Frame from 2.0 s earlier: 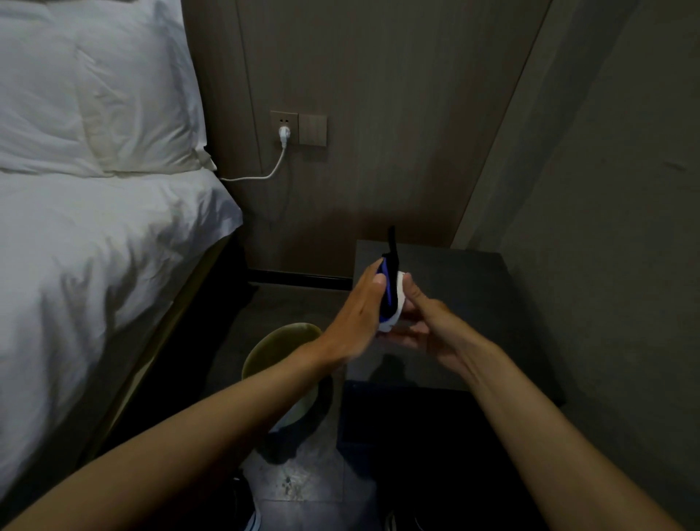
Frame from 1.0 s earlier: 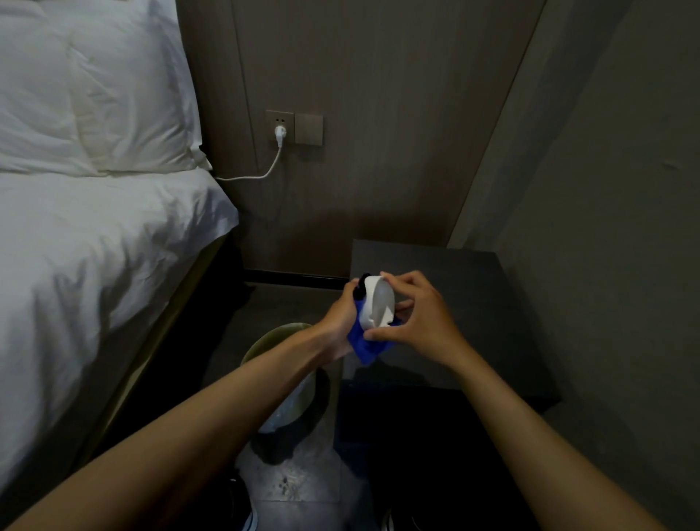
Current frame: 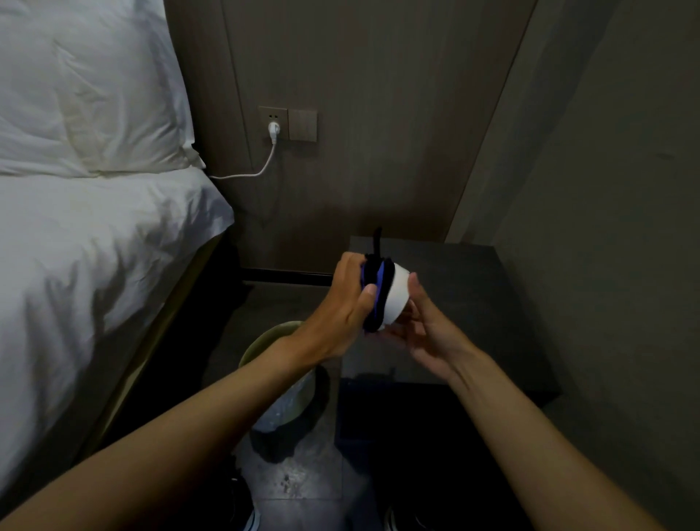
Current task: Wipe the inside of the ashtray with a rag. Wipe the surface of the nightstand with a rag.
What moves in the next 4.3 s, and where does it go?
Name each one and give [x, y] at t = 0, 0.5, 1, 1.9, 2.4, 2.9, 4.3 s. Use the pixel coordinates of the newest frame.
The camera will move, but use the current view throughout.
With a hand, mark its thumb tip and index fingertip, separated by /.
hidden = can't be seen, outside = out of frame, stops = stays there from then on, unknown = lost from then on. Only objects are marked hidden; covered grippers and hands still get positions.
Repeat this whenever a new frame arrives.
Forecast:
white round ashtray: [396, 294] [386, 300] [388, 286] [428, 302] [440, 297] [450, 292] [452, 289]
blue and dark gray rag: [377, 289] [370, 289] [376, 284] [389, 306] [418, 296] [432, 294] [425, 292]
left hand: [379, 280]/[378, 272] [380, 278]/[377, 271] [383, 254]/[391, 270] [400, 288]/[404, 296] [426, 292]/[420, 298] [435, 289]/[431, 295] [427, 303]/[432, 272]
right hand: [410, 279]/[377, 290] [388, 280]/[361, 298] [382, 285]/[382, 281] [417, 321]/[429, 278] [429, 315]/[446, 283] [441, 308]/[456, 280] [438, 307]/[438, 286]

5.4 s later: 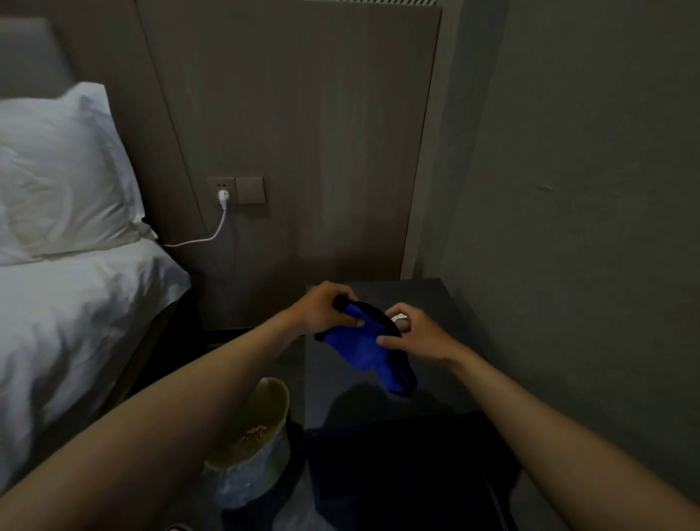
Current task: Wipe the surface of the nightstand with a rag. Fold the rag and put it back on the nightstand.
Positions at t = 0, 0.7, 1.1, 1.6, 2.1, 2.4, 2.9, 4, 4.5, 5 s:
blue and dark gray rag: [365, 344] [388, 354] [397, 374] [383, 380] [385, 375] [386, 374] [331, 378] [328, 359] [325, 355] [265, 382]
left hand: [359, 321]/[357, 312] [357, 341]/[355, 333] [357, 359]/[361, 357] [354, 356]/[360, 349] [322, 347]/[324, 336] [281, 357]/[280, 343] [249, 367]/[246, 357] [303, 338]/[316, 361] [308, 341]/[312, 337] [247, 354]/[240, 356]
right hand: [380, 342]/[382, 326] [423, 351]/[415, 335] [403, 407]/[397, 401] [387, 383]/[381, 364] [380, 379]/[385, 352] [371, 378]/[381, 352] [317, 379]/[324, 355] [351, 332]/[328, 337] [338, 349]/[334, 342] [266, 358]/[274, 348]

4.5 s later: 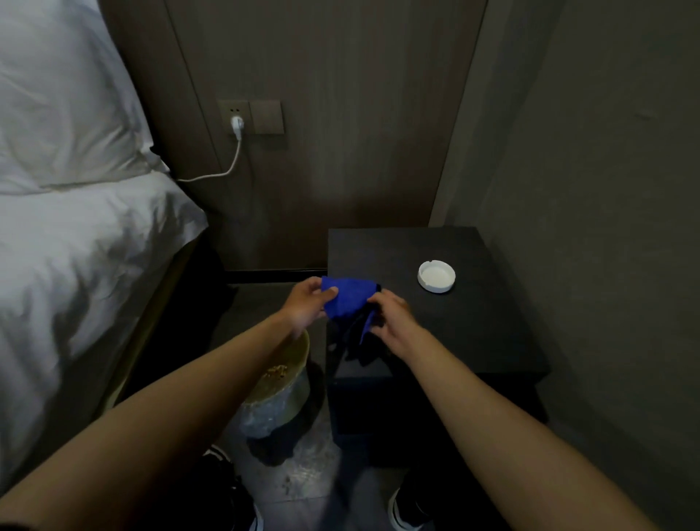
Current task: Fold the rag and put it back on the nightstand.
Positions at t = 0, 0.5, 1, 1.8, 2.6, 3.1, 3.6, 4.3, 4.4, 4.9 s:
blue and dark gray rag: [351, 307] [288, 330] [244, 335] [242, 331] [243, 320] [226, 316] [237, 327] [241, 331] stops
left hand: [334, 291]/[337, 287] [269, 301]/[261, 303] [237, 325]/[233, 326] [194, 335]/[200, 323] [185, 306]/[188, 301] [231, 281]/[236, 282] [210, 286]/[213, 274] [221, 310]/[230, 320] [219, 314]/[214, 315] [217, 328]/[215, 320]
right hand: [366, 301]/[362, 293] [288, 306]/[297, 295] [241, 318]/[251, 309] [271, 300]/[276, 286] [304, 301]/[302, 303] [254, 329]/[242, 307] [236, 324]/[235, 322] [242, 298]/[242, 302] [241, 305]/[240, 306] [257, 313]/[255, 307]

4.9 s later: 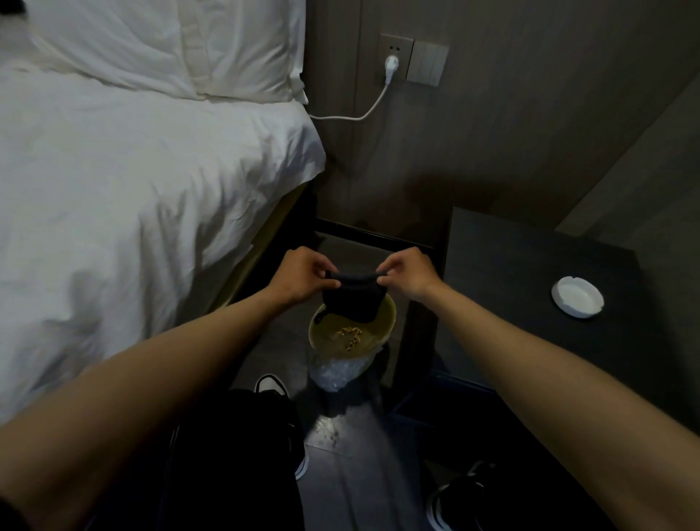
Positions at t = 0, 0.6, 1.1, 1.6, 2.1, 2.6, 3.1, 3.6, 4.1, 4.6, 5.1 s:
white round ashtray: [576, 297] [576, 297] [576, 297] [576, 297] [576, 297] [576, 297] [576, 297] [580, 296] [599, 278] [618, 263] [630, 256]
blue and dark gray rag: [354, 297] [354, 300] [357, 281] [379, 273] [440, 277] [512, 302] [563, 322] [604, 334] [611, 323] [615, 310] [625, 298]
left hand: [337, 284]/[336, 274] [336, 272]/[335, 268] [341, 252]/[338, 258] [377, 264]/[363, 253] [426, 264]/[425, 257] [499, 294]/[494, 273] [550, 309]/[549, 301] [574, 314]/[575, 281] [582, 287]/[589, 261] [614, 281]/[606, 249] [628, 272]/[618, 244]
right hand: [379, 280]/[377, 274] [380, 274]/[382, 274] [382, 255]/[380, 260] [399, 250]/[391, 257] [457, 274]/[457, 267] [529, 288]/[519, 286] [582, 314]/[570, 311] [624, 320]/[611, 317] [630, 310]/[616, 309] [632, 294]/[622, 296] [640, 291]/[660, 297]

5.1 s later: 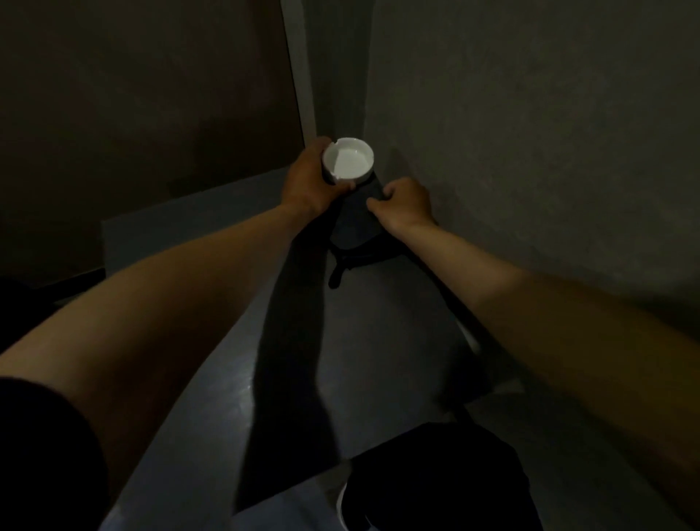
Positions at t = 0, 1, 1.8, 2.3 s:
blue and dark gray rag: [362, 224] [357, 211] stops
left hand: [355, 183]/[331, 148] [347, 180]/[325, 142] [336, 190]/[311, 156] [333, 188]/[307, 160]
right hand: [375, 202]/[389, 207] [370, 178]/[377, 184] [374, 177]/[380, 188] [377, 180]/[385, 198]

